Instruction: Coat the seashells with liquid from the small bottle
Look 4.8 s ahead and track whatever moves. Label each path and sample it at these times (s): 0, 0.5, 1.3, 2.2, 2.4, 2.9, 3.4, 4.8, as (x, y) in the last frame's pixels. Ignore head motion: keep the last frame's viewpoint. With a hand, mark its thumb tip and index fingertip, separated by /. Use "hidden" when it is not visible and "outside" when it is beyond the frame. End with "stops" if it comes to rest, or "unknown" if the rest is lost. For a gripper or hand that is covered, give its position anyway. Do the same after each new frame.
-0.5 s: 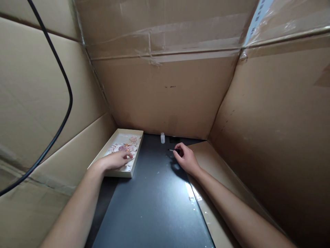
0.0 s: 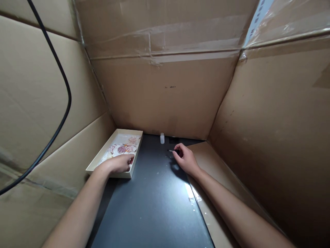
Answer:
small white seashell: hidden hidden (120, 150) (121, 147) (121, 145) (125, 144) (165, 149) (163, 147)
left hand: (126, 170)/(131, 167) (127, 154)/(128, 151) (126, 153)/(123, 152) (127, 150)/(122, 153) (125, 147)/(119, 149) (128, 146)/(123, 149) (167, 152)/(166, 151) (164, 147)/(164, 151)
right hand: (174, 152)/(175, 151) (174, 152)/(175, 151) (174, 152)/(175, 151) (174, 152)/(175, 151) (174, 152)/(175, 151) (174, 151)/(176, 149) (178, 147)/(178, 144) (174, 148)/(175, 145)

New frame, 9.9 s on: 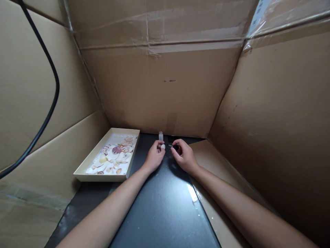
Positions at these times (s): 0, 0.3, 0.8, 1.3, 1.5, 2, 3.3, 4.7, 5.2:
small brush with black cap handle: (175, 147) (176, 146) (176, 146) (175, 146) (174, 140) (164, 125) (161, 132) stops
small translucent bottle: (161, 136) (161, 136) (161, 136) (161, 136) (161, 136) (161, 136) (158, 142) stops
left hand: (164, 147)/(164, 144) (166, 147)/(165, 144) (167, 146)/(165, 143) (166, 147)/(163, 143) (163, 148)/(164, 145) (159, 150)/(161, 151) (159, 146)/(159, 146) stops
right hand: (172, 149)/(172, 146) (173, 148)/(173, 146) (173, 148)/(173, 146) (173, 148)/(175, 145) (173, 140)/(176, 137) (165, 127)/(162, 123) (159, 136)/(157, 133) (158, 136)/(156, 133) (160, 134)/(152, 132)

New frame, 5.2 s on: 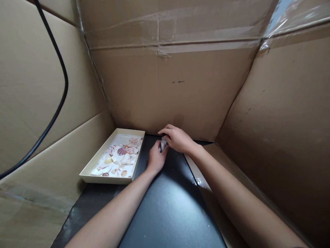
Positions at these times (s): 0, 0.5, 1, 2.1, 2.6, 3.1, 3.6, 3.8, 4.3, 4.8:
small brush with black cap handle: (166, 136) (169, 133) (170, 131) (169, 132) (171, 130) (170, 129) (181, 118) (186, 128) (188, 147) (179, 151)
right hand: (167, 136)/(159, 134) (165, 137)/(167, 134) (168, 132)/(165, 129) (165, 135)/(168, 131) (168, 130)/(167, 130) (167, 129)/(168, 128) (179, 118)/(183, 119) (184, 128)/(187, 128) (187, 144)/(188, 147) (181, 150)/(182, 153)

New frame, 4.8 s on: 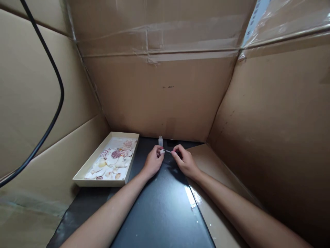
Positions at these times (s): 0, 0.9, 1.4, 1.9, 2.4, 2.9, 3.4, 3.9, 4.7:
right hand: (173, 152)/(174, 154) (172, 155)/(171, 154) (171, 156)/(169, 155) (171, 155)/(170, 155) (170, 157)/(169, 156) (171, 156)/(169, 155) (170, 156)/(168, 154) (169, 158)/(166, 155) (171, 155)/(169, 153)

